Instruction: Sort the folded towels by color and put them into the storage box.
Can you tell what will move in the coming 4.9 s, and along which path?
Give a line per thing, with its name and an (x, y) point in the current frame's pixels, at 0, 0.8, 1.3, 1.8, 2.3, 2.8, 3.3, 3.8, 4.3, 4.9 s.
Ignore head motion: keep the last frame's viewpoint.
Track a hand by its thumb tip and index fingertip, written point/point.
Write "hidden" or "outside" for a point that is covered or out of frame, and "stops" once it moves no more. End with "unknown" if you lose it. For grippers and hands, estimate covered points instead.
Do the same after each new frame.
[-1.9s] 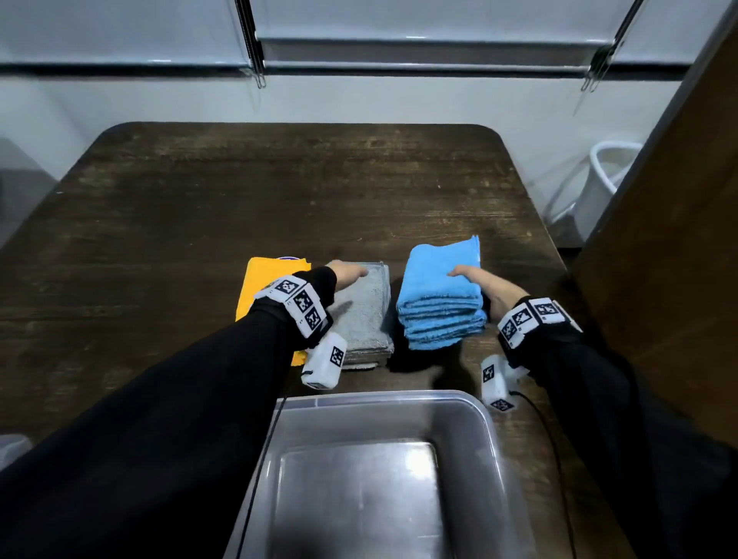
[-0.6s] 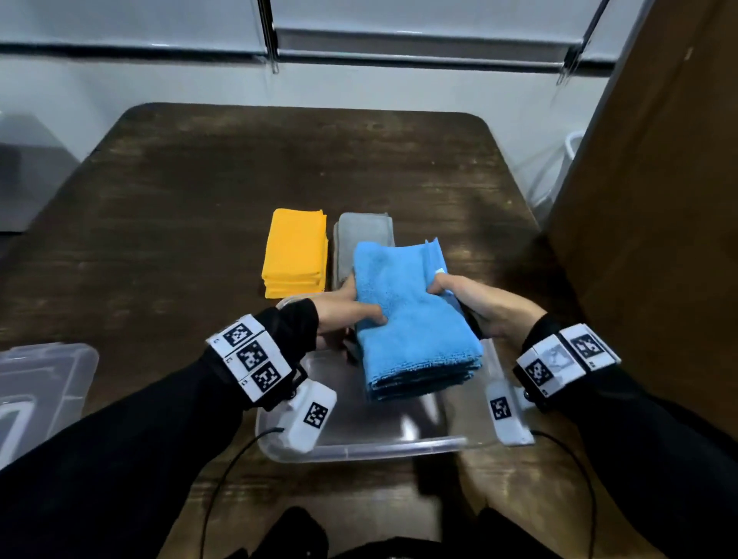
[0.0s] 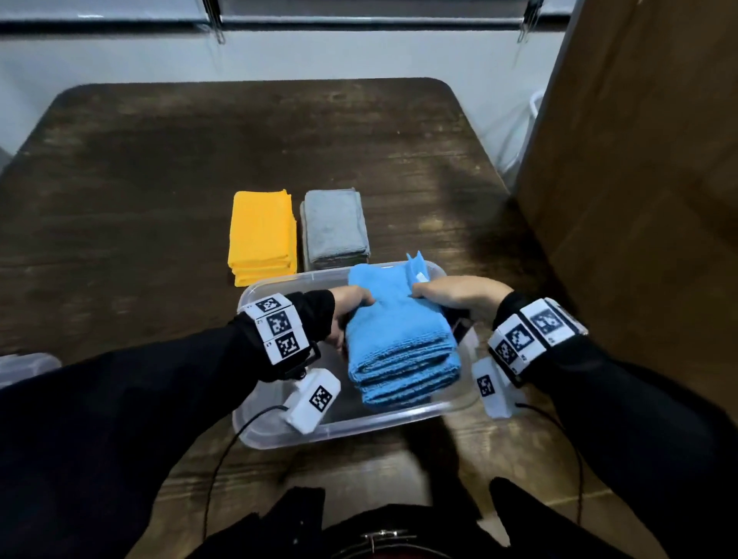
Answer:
stack of blue towels: (399, 332) (397, 352) (408, 351) (403, 354) (405, 353) (410, 363) (399, 362) (405, 351) stops
clear plastic storage box: (355, 357) (354, 355) (355, 367) (351, 370) (350, 370) (349, 371) (344, 376) (352, 373) (367, 356) (367, 356)
left hand: (368, 305)/(374, 318) (384, 347)/(368, 353) (404, 320)/(406, 332) (380, 326)/(377, 334) (398, 309)/(405, 328) (414, 319)/(403, 278) (443, 349)/(412, 300) (434, 322)/(416, 301) (330, 167)/(334, 175) (253, 178)/(253, 187)
right hand: (415, 296)/(409, 304) (427, 281)/(420, 252) (427, 287)/(434, 245) (430, 286)/(434, 249) (431, 285)/(434, 249) (435, 279)/(436, 250) (430, 276)/(440, 252) (431, 277)/(437, 255) (358, 154)/(356, 158) (300, 179)/(310, 185)

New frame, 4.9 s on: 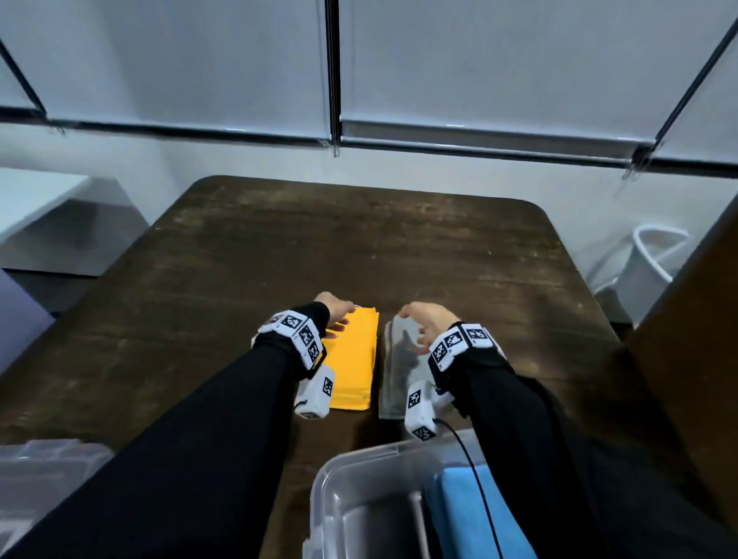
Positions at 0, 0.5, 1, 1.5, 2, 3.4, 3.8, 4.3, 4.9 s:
stack of gray towels: (401, 367) (420, 364) (414, 364) (427, 315) (428, 373) (408, 549) outside (399, 548) (399, 548)
left hand: (355, 308)/(351, 315) (412, 344)/(400, 353) (422, 350)/(407, 366) (417, 294)/(408, 329) (390, 356)/(378, 357) (376, 554)/(366, 497) outside/(401, 509) outside outside/(435, 534)
right hand: (402, 317)/(410, 321) (418, 349)/(428, 355) (416, 348)/(421, 359) (435, 287)/(438, 300) (463, 340)/(440, 358) outside/(442, 541) outside/(418, 546) outside/(465, 554) unknown

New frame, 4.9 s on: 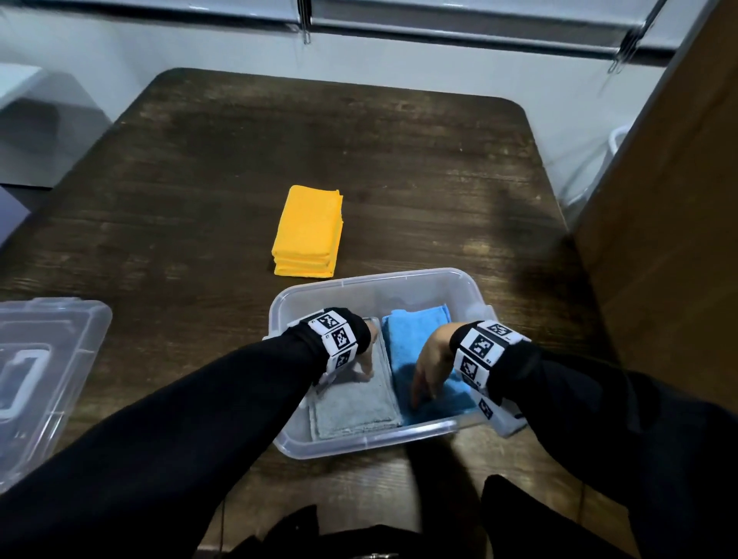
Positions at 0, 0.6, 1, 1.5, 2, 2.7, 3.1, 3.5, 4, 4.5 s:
stack of yellow towels: (308, 224) (308, 224) (308, 224) (308, 224) (307, 223) (307, 212) (313, 215) (325, 201) (366, 204) (437, 308)
left hand: (371, 375)/(372, 345) (366, 425)/(361, 417) (358, 315)/(375, 323) (279, 162)/(284, 168) (297, 226)/(280, 231) (294, 219)/(282, 231) (310, 215)/(298, 232) (311, 190)/(308, 190) (339, 171)/(348, 186) (423, 309)/(427, 281)

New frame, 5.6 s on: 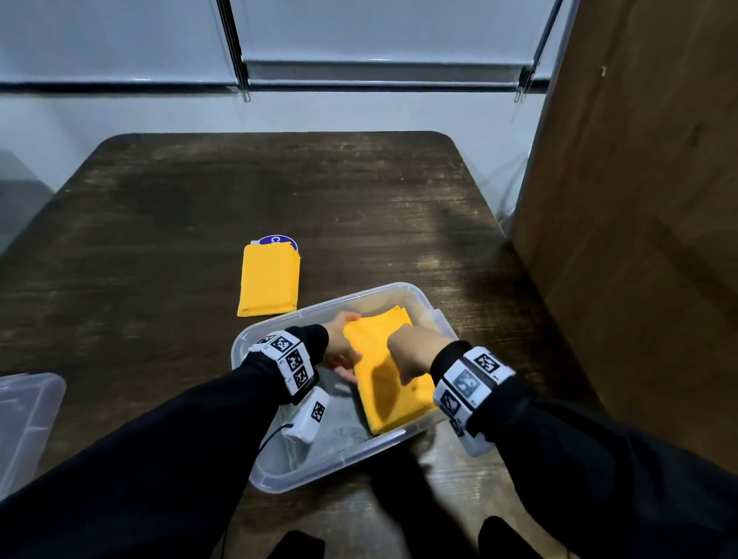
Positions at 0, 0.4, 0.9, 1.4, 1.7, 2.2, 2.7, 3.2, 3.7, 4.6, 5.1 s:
stack of yellow towels: (269, 279) (269, 279) (269, 279) (269, 279) (269, 279) (262, 273) (278, 265) (281, 276) (314, 356) (322, 387) (320, 366)
left hand: (356, 363)/(364, 320) (341, 336)/(361, 319) (359, 323)/(365, 314) (254, 262)/(262, 262) (229, 266)/(234, 267) (259, 283)/(235, 295) (257, 258)/(258, 257) (232, 256)/(252, 277) (282, 359)/(296, 337) (278, 385)/(297, 367) (315, 396)/(310, 328)
right hand: (406, 375)/(413, 370) (388, 410)/(379, 397) (380, 371)/(363, 373) (299, 285)/(298, 280) (270, 276)/(278, 275) (276, 287)/(287, 288) (297, 243)/(288, 266) (288, 252)/(290, 243) (326, 345)/(302, 328) (337, 384)/(324, 345) (381, 357)/(372, 315)

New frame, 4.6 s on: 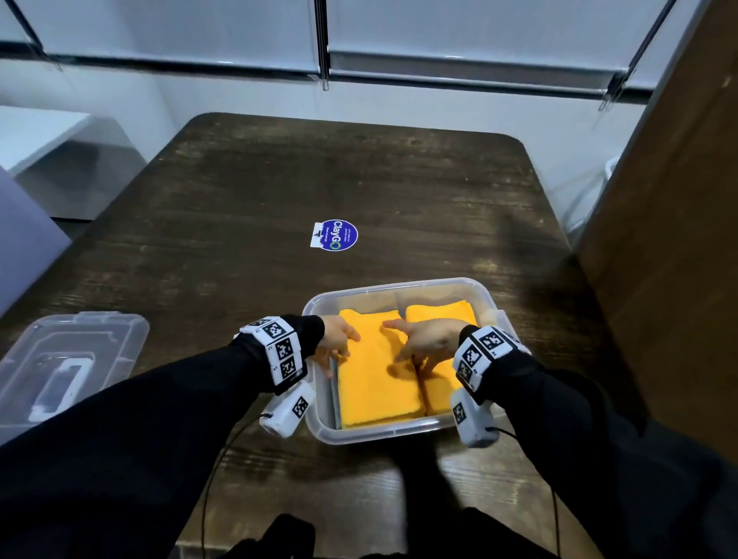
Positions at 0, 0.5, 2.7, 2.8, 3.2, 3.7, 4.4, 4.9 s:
stack of yellow towels: (376, 367) (375, 343) stops
clear plastic lid with handle: (65, 376) (65, 376) (57, 389) (50, 383) (65, 333) (220, 211) (417, 297) (406, 339)
left hand: (340, 355)/(356, 343) (374, 371)/(373, 308) unknown
right hand: (396, 364)/(384, 327) (439, 346)/(433, 305) (124, 404)/(81, 391) (123, 403)/(78, 390) (113, 324)/(107, 294) (292, 146)/(312, 110) (519, 264)/(533, 241) (500, 312)/(510, 290)

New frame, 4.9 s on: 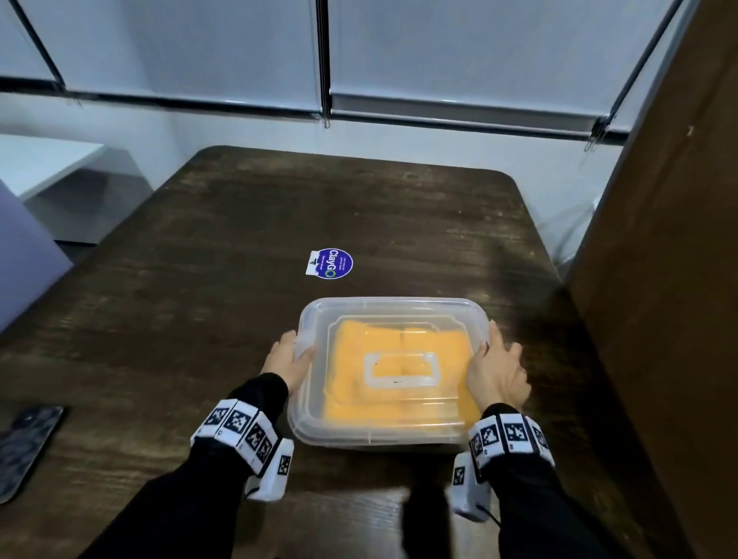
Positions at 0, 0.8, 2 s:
left hand: (313, 346)/(291, 330) (318, 328)/(298, 339) (321, 327)/(298, 339)
right hand: (486, 343)/(496, 321) (483, 343)/(499, 355) (484, 345)/(509, 361)

